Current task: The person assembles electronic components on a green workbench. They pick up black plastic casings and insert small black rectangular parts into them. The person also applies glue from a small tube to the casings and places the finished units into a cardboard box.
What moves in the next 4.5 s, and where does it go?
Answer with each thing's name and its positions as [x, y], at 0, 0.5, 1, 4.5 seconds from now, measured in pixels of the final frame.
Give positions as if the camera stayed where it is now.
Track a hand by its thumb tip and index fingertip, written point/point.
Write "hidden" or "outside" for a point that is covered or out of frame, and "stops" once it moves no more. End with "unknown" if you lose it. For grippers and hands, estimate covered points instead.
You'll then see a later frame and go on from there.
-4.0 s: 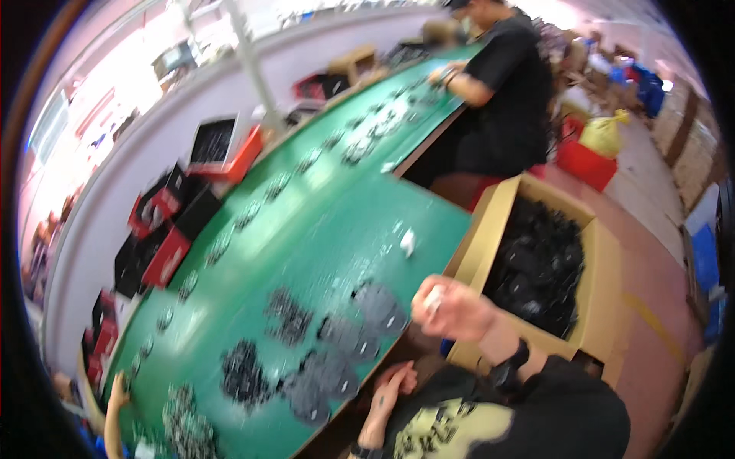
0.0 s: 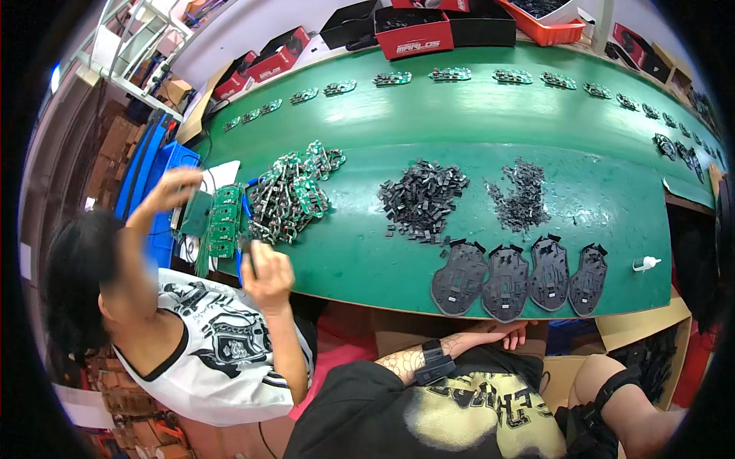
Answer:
left hand: [530, 317]/[523, 340] [524, 313]/[529, 328] [508, 302]/[512, 325] [479, 361]/[483, 354]

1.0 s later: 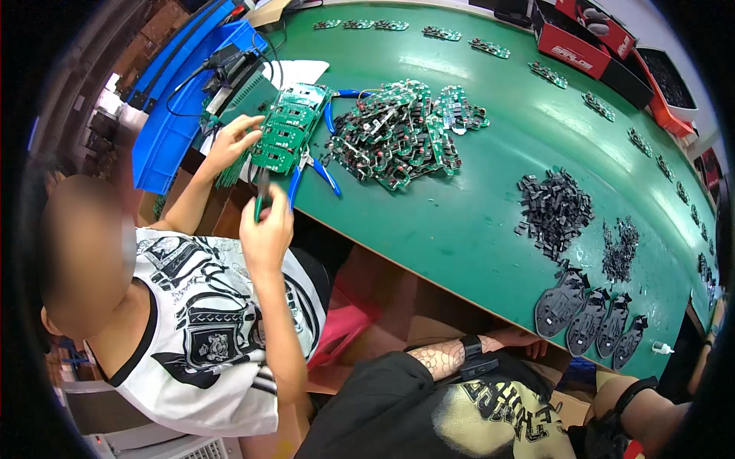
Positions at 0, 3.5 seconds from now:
left hand: [546, 332]/[537, 353] [526, 384]/[525, 377]

